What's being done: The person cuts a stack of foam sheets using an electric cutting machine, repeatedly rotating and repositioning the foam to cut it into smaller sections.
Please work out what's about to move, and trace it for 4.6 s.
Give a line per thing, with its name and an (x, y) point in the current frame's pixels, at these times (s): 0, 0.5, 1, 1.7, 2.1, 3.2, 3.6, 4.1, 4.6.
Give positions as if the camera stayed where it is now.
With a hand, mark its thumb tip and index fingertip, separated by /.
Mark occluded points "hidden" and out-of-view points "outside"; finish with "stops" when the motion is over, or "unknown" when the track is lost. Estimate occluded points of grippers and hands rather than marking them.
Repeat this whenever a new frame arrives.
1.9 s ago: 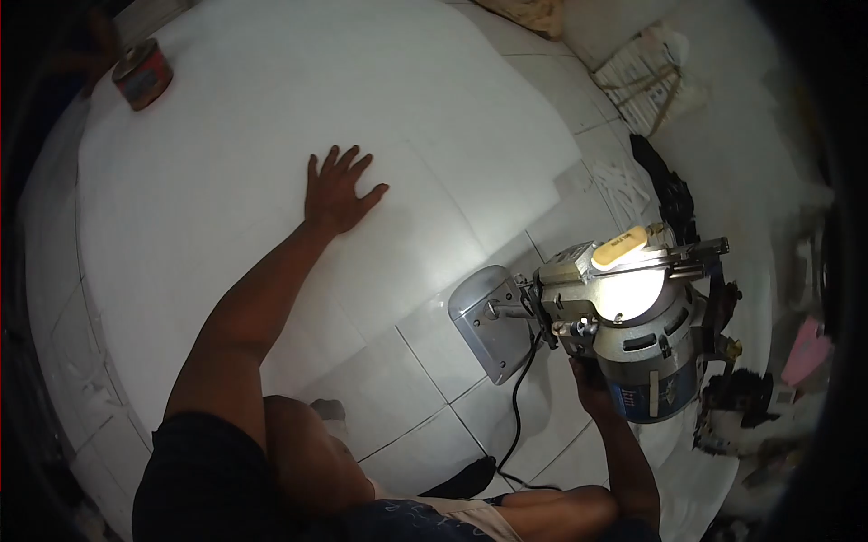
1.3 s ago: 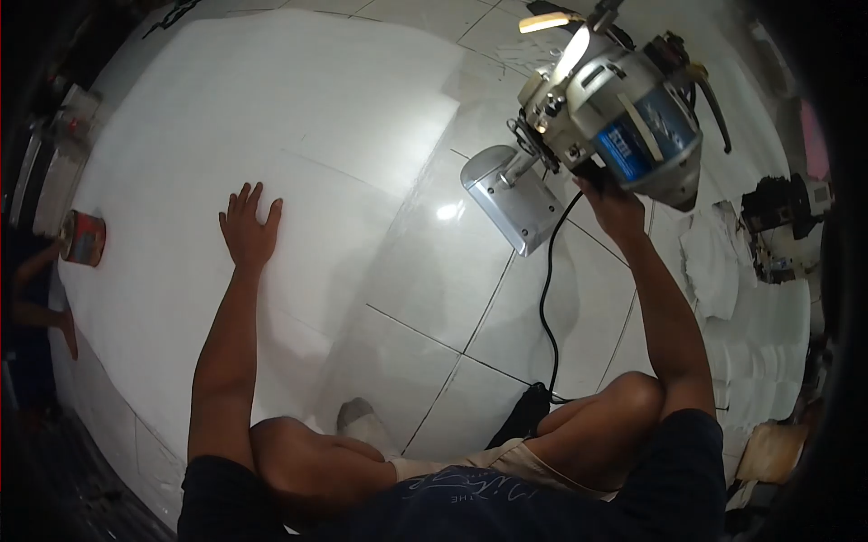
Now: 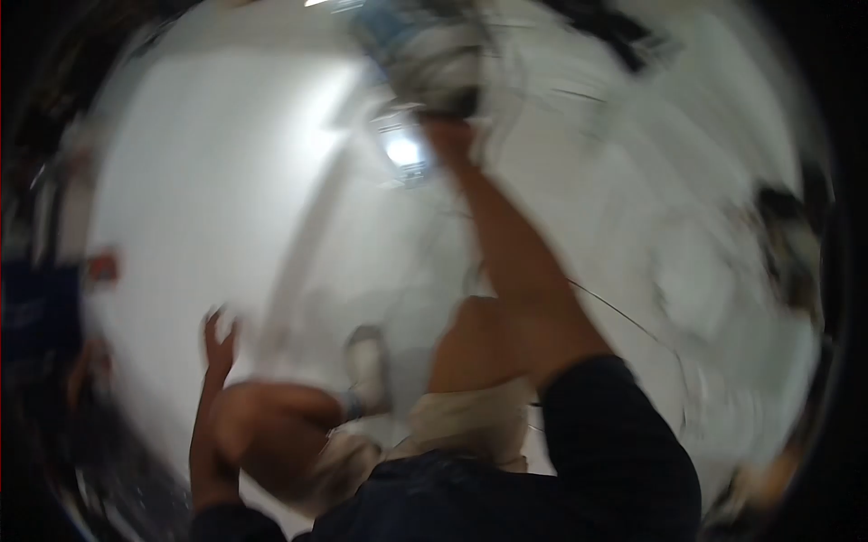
electric cutting machine: (414, 61) (381, 72) (390, 70) (356, 44) (393, 38) (329, 60) stops
stack of large white foam sheets: (203, 230) (203, 230) (203, 230) (203, 230) (203, 230) (221, 247) stops
left hand: (234, 322)/(222, 308) (233, 281)/(209, 277) (234, 292)/(212, 284) (222, 286)/(200, 275) (222, 286)/(200, 275) (216, 389)/(254, 396) (214, 385)/(244, 391) (213, 385)/(249, 391) (215, 384)/(244, 385)
right hand: (416, 117)/(429, 127) (397, 128)/(397, 132) (398, 138)/(410, 134) (393, 103)/(416, 82) (440, 80)/(429, 68) (290, 161)/(309, 162) (294, 171)/(316, 167) (294, 170)/(315, 174) (303, 172)/(319, 174)

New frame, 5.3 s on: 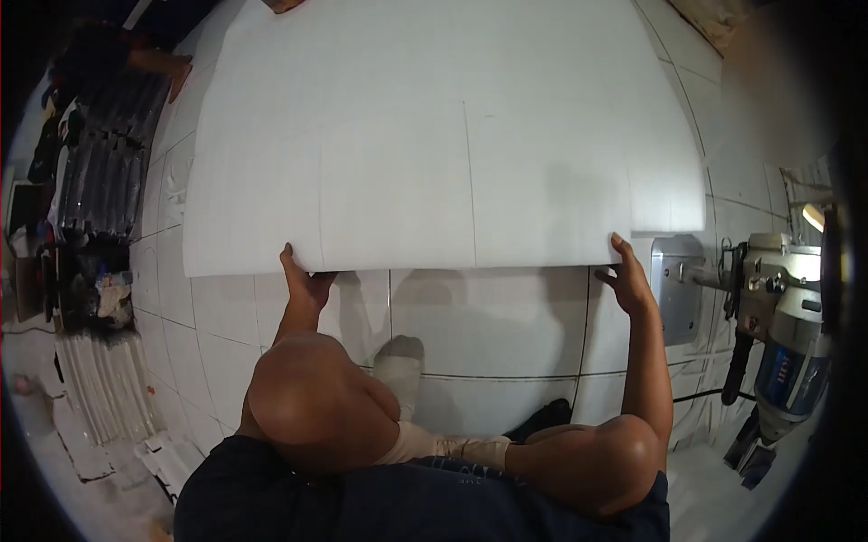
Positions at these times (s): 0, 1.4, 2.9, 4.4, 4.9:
electric cutting machine: (773, 318) (777, 340) (766, 384) (787, 348) (787, 348)
stack of large white foam sheets: (434, 108) (529, 116) (529, 116) (591, 87) (554, 71)
left hand: (286, 244)/(309, 242) (366, 254)/(352, 264) (617, 278)/(630, 268) (561, 446)/(547, 415) (514, 468)/(497, 470)

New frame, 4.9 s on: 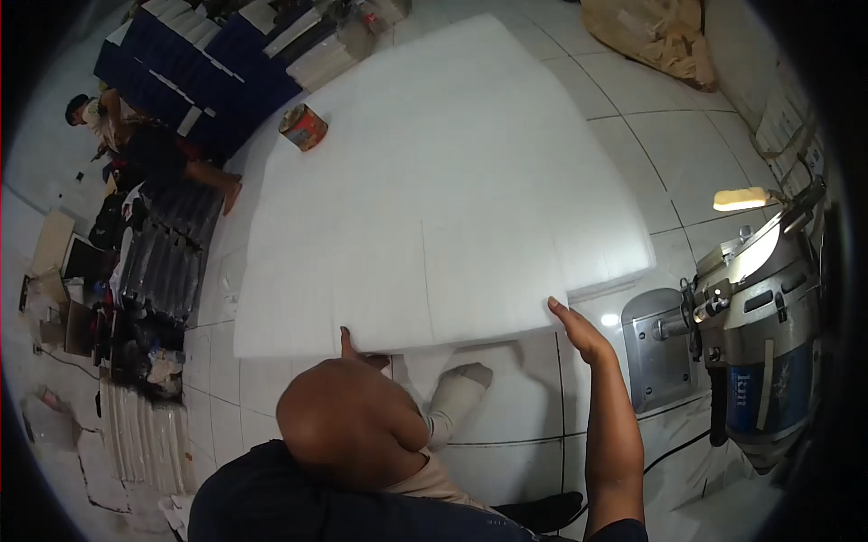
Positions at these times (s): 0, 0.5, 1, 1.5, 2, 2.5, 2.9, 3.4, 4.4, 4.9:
electric cutting machine: (746, 325) (746, 325) (746, 325) (746, 325) (746, 325) (756, 354) (756, 353) (730, 323) (732, 310) (722, 273)
stack of large white foam sheets: (427, 196) (451, 210) (464, 206) (462, 198) (472, 200) stops
left hand: (394, 449)/(387, 452) (434, 450)/(434, 446) (463, 438)/(470, 426) (467, 456)/(482, 436) (441, 252)/(436, 253) (607, 257)/(625, 215) (618, 261)/(638, 224) (628, 275)/(644, 229) unknown
right hand: (548, 301)/(557, 307) (538, 310)/(553, 301) (542, 325)/(566, 305) (545, 328)/(566, 307) (651, 460)/(671, 449) (704, 389)/(721, 370) (715, 385)/(734, 359) (696, 382)/(709, 362) (678, 358)/(712, 347) (677, 332)/(700, 318)

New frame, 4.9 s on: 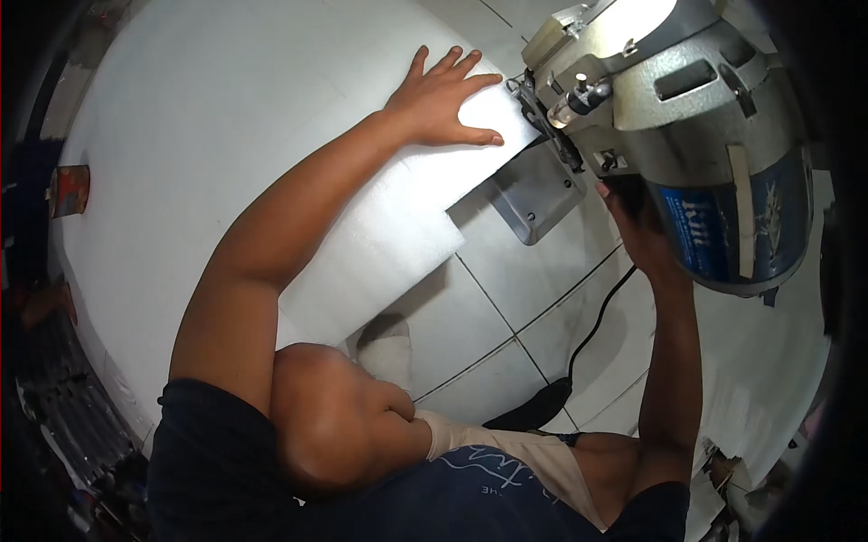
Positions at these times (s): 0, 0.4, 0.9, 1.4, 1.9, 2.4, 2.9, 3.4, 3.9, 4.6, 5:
electric cutting machine: (685, 142) (664, 110) (637, 62) (617, 32) outside outside outside outside (627, 63) (688, 198) (646, 191)
left hand: (492, 145)/(495, 77) (492, 145)/(480, 63) (489, 137)/(467, 45) (435, 90)/(413, 28) (438, 91)/(410, 33) (437, 90)/(408, 37) (437, 87)/(408, 34) (435, 85)/(404, 33) (430, 78)/(405, 33) (412, 95)/(403, 46) (426, 152)/(427, 89)
right hand: (600, 195)/(620, 169) (588, 176)/(619, 143) (571, 149)/(592, 125) (558, 134)/(581, 100) (529, 99)/(560, 71) (501, 69)/(526, 50) (474, 42)/(501, 22) (474, 33)/(495, 17) (594, 167)/(608, 161) (645, 236)/(656, 206) (614, 256)/(623, 223)

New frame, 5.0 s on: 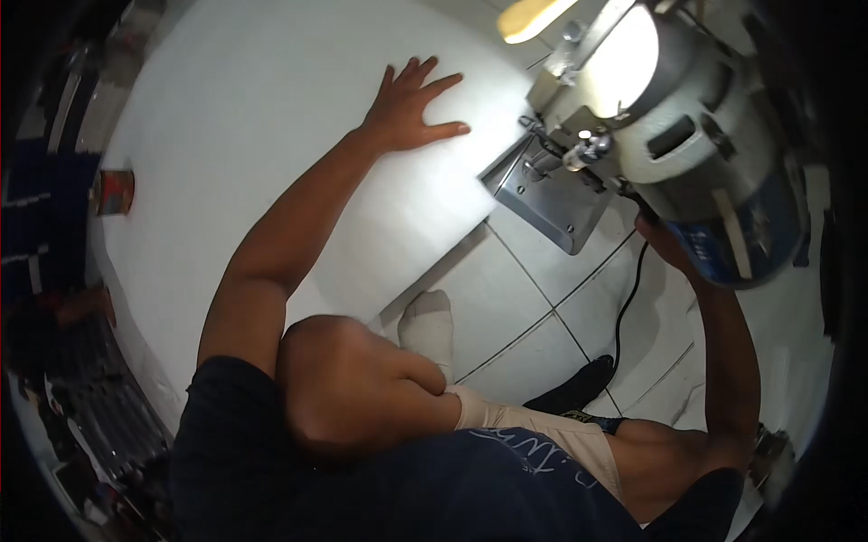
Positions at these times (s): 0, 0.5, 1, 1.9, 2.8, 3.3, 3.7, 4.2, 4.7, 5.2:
electric cutting machine: (658, 149) (649, 146) (643, 157) (619, 126) (632, 92) (631, 99) (622, 96) (612, 95) (613, 79) (613, 79)
right hand: (641, 222)/(646, 190) (615, 225)/(627, 205) (598, 215)/(620, 203) (574, 186)/(605, 174) (575, 173)/(588, 162) (578, 171)/(596, 159) (562, 165)/(596, 152) (561, 160)/(585, 151) (551, 164)/(568, 145) (552, 158)/(577, 143)

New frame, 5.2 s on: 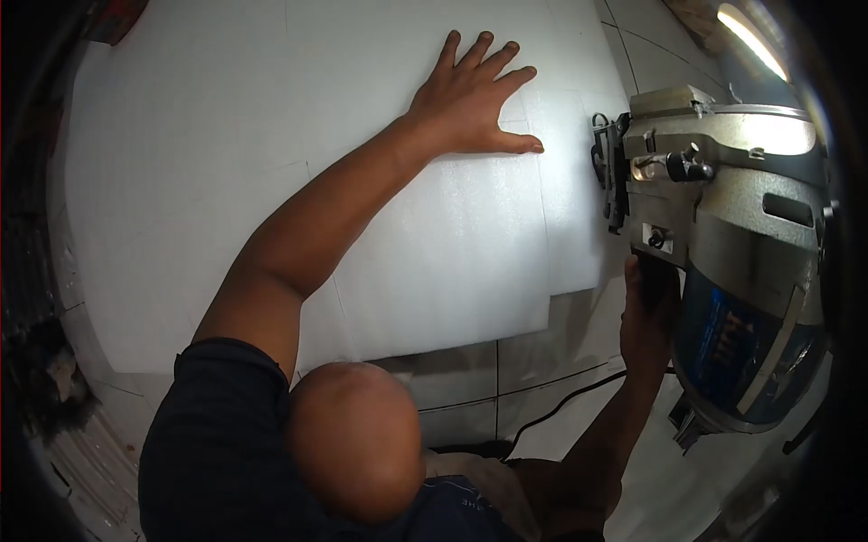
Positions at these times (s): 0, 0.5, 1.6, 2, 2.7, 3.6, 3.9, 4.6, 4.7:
electric cutting machine: (726, 237) (727, 233) (732, 228) (738, 221) (718, 247) (709, 125) (768, 265) (750, 207) (754, 221)
left hand: (530, 151)/(527, 69) (537, 176)/(536, 92) (544, 219)/(548, 134) (543, 228)/(549, 142) (506, 94)/(510, 47) outside outside (470, 42)/outside (471, 60)/(529, 4)
right hand: (631, 259)/(646, 253) (635, 257)/(644, 260) (635, 252)/(646, 265) (629, 258)/(653, 246) (615, 305)/(631, 303) (670, 217)/(689, 197) (728, 340)/(744, 319) (695, 286)/(714, 257) (685, 299)/(705, 272)

